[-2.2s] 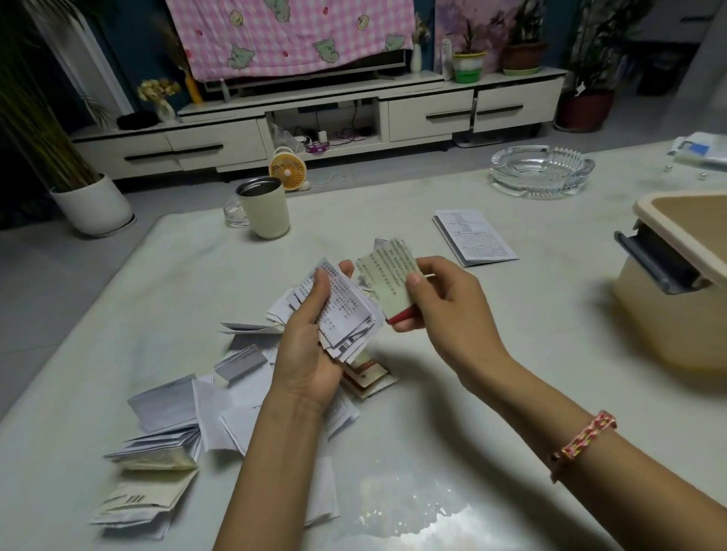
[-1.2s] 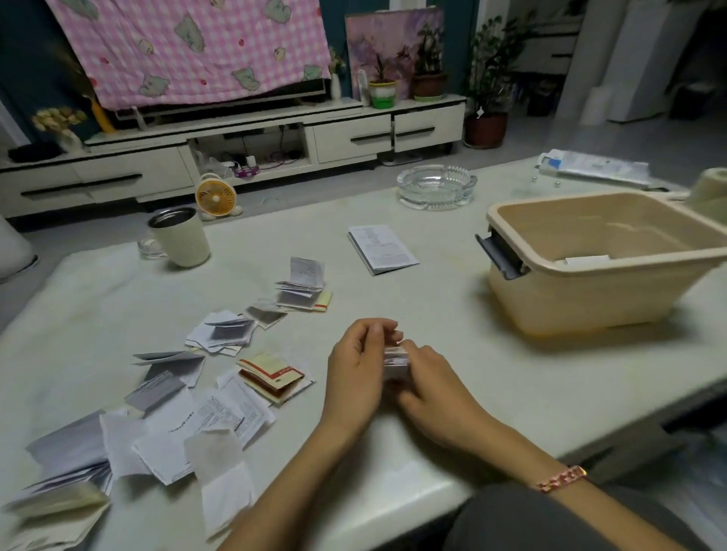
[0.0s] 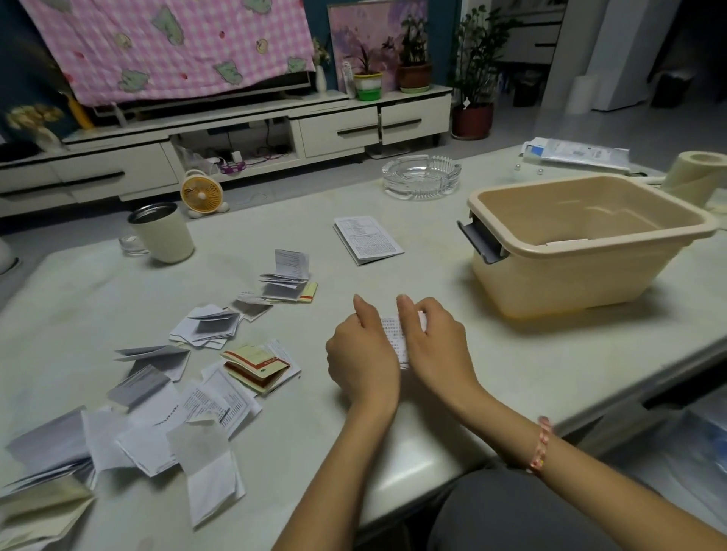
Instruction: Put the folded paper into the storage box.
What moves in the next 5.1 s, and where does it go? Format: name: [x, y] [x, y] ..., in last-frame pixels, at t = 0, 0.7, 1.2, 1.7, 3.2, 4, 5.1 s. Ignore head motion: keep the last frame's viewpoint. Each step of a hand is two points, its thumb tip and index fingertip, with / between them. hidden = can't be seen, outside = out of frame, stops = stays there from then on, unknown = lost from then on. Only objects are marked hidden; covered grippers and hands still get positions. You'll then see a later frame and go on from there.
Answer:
stack of folded white printed leaflets: [398, 337] [417, 384] [415, 381] [417, 374] [557, 219] [516, 264] hidden
bunch of leaflets with yellow and red cover: [254, 366] [254, 366] [254, 366] [254, 366] hidden hidden [237, 365]
left hand: [351, 295]/[375, 330] [383, 325]/[358, 311] [391, 330]/[372, 307] [412, 388]/[398, 341] [532, 204]/[543, 206] [518, 205]/[526, 208] [202, 364]/[217, 358]
right hand: [402, 293]/[408, 321] [404, 334]/[408, 309] [407, 336]/[414, 306] [411, 352]/[408, 345] [565, 215]/[569, 213] [519, 240]/[527, 234] [241, 375]/[274, 333]

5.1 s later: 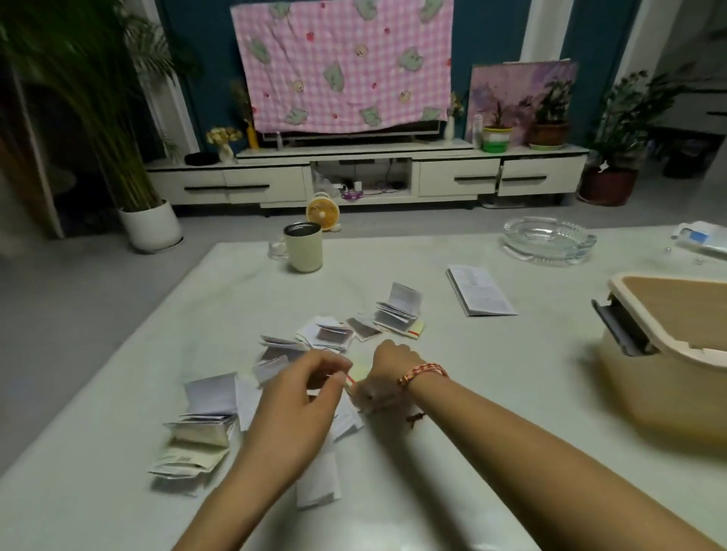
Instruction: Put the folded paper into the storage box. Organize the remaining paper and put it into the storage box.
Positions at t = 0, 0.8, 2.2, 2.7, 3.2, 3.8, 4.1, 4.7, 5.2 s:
bunch of leaflets with yellow and red cover: [357, 378] [354, 329] [347, 334] [315, 331] [353, 358] [339, 345] [313, 334] [288, 324] [260, 322]
long white folded leaflet: [318, 475] [318, 475] [318, 475] [317, 437] [348, 343] [342, 342] [321, 340] [298, 330] [272, 324]
white leaflet with printed text: [318, 408] [318, 408] [318, 408] [318, 408] [318, 408] [318, 408] [318, 408] [293, 419] [365, 326]
left hand: [342, 370]/[358, 369] [357, 309]/[378, 308] [341, 309]/[358, 303] [311, 309]/[327, 304] [354, 332]/[372, 330] [340, 329]/[364, 325] [318, 315]/[330, 308] [292, 301]/[304, 296] [265, 299]/[274, 286]
right hand: [349, 387]/[381, 357] [349, 340]/[370, 340] [362, 331]/[348, 348] [309, 414]/[325, 407] [366, 331]/[358, 328] [370, 349]/[364, 342] [366, 363]/[343, 348] [290, 415]/[316, 396] [367, 342]/[363, 325]

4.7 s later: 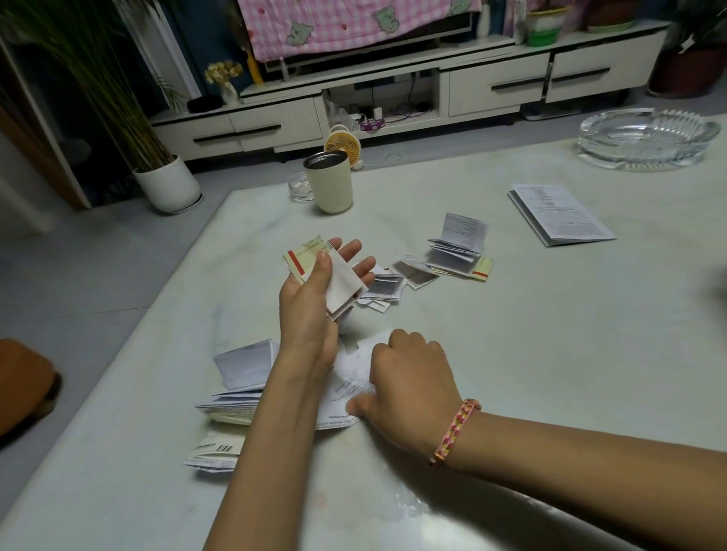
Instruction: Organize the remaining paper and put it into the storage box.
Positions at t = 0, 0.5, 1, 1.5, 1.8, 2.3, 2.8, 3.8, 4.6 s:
bunch of leaflets with yellow and red cover: [325, 276] [292, 276] [388, 294] [384, 294] [383, 296] [397, 300] [404, 297] [417, 281] [424, 285]
long white folded leaflet: [341, 284] [306, 280] [399, 309] [394, 302] [388, 297] [388, 297] [402, 292] [410, 274] [415, 277]
white leaflet with printed text: [346, 392] [428, 272] [427, 281] [427, 260] [424, 276] [419, 275] [426, 280] [446, 274] [457, 271]
left hand: [327, 248]/[343, 239] [293, 248]/[302, 230] [399, 273]/[418, 262] [389, 267]/[400, 259] [376, 261]/[402, 261] [366, 260]/[409, 260] [380, 262]/[422, 264] [415, 284]/[412, 234] [423, 287]/[428, 242]
right hand: [343, 388]/[370, 361] [432, 292]/[423, 271] [421, 253]/[408, 287] [441, 253]/[440, 264] [423, 269]/[435, 282] [421, 261]/[428, 280] [437, 266]/[431, 265] [451, 276]/[437, 270] [466, 269]/[451, 269]

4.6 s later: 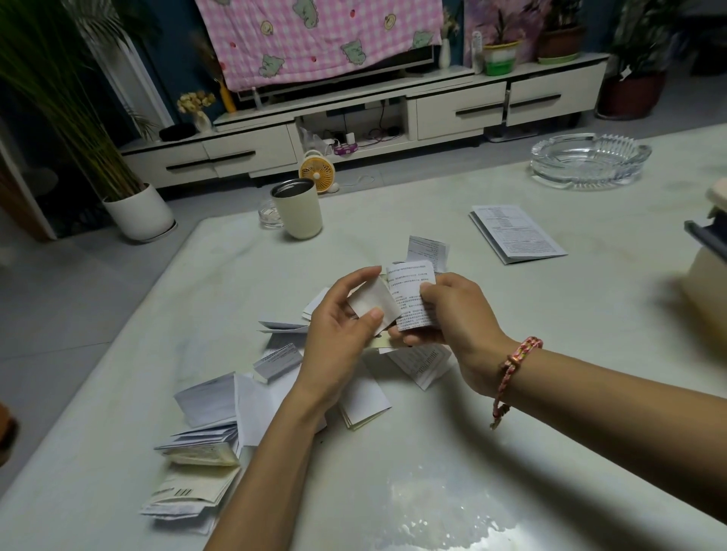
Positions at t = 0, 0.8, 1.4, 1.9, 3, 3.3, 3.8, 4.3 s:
bunch of leaflets with yellow and red cover: [383, 309] [382, 314] [385, 315] [479, 346] [544, 357] [553, 367] [557, 377] [545, 370]
white leaflet with printed text: [412, 294] [400, 256] [388, 299] hidden hidden hidden hidden hidden
left hand: [382, 311]/[384, 267] [378, 311]/[375, 277] [383, 321]/[350, 255] [487, 356]/[480, 306] [537, 349]/[545, 326] [527, 349]/[546, 347] [538, 360]/[559, 359] [545, 366]/[543, 361]
right hand: [423, 291]/[407, 293] [407, 243]/[405, 245] [402, 291]/[399, 299] [484, 354]/[477, 339] [556, 347]/[545, 327] [549, 349]/[563, 352] [558, 363]/[576, 367] [549, 376]/[567, 377]

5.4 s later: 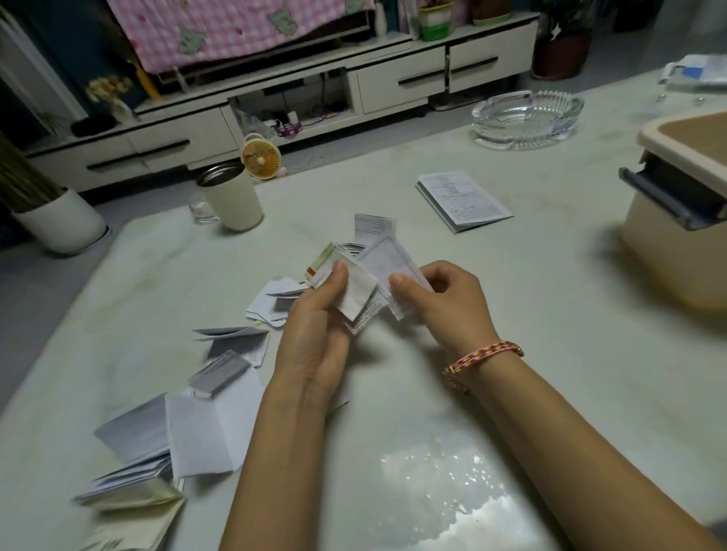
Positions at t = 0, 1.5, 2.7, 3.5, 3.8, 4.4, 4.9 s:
bunch of leaflets with yellow and red cover: [346, 286] [425, 314] [246, 384] [266, 383] [280, 375] [323, 374] [345, 362]
plain white folded paper: [315, 394] [315, 394] [309, 389] [314, 380] [325, 378] hidden hidden
left hand: [348, 262]/[362, 251] [425, 313]/[415, 314] [235, 359]/[252, 345] [273, 364]/[284, 337] [276, 358]/[289, 331] [329, 364]/[319, 348] [181, 415]/[120, 412]
right hand: [390, 274]/[405, 287] [439, 303]/[429, 307] [307, 405]/[335, 366] [317, 385]/[341, 385] [332, 371]/[347, 375] [327, 370]/[329, 362] [360, 369]/[362, 359]

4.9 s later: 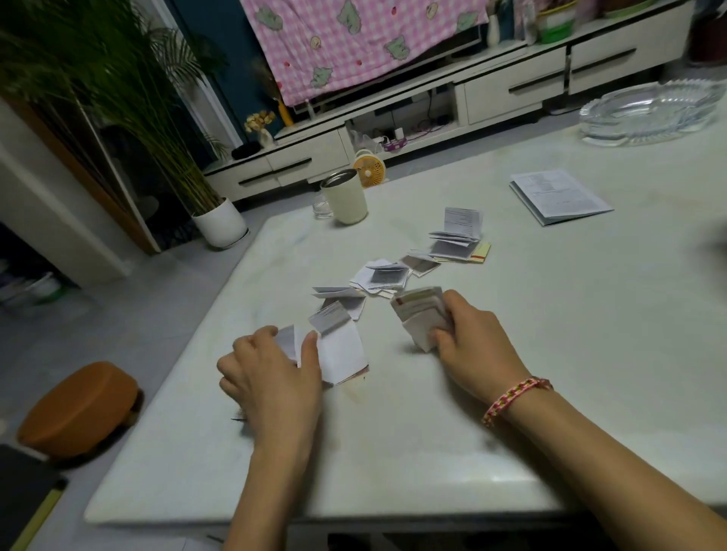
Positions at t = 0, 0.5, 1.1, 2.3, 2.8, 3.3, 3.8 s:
bunch of leaflets with yellow and red cover: [423, 316] [437, 308] [445, 304] [436, 304] [469, 324] [467, 334] [462, 323]
large white creased sheet: [324, 352] [333, 329] [416, 306] hidden hidden hidden hidden
left hand: [304, 334]/[269, 327] [294, 322]/[302, 321] [406, 291]/[436, 288] [438, 312]/[426, 297] [466, 320]/[469, 295] [446, 323]/[466, 320] [452, 318]/[459, 309]
right hand: [434, 324]/[437, 316] [439, 301]/[428, 305] [456, 293]/[450, 292] [446, 306]/[461, 307] [479, 310]/[475, 297] [481, 310]/[474, 312] [475, 307]/[475, 313]

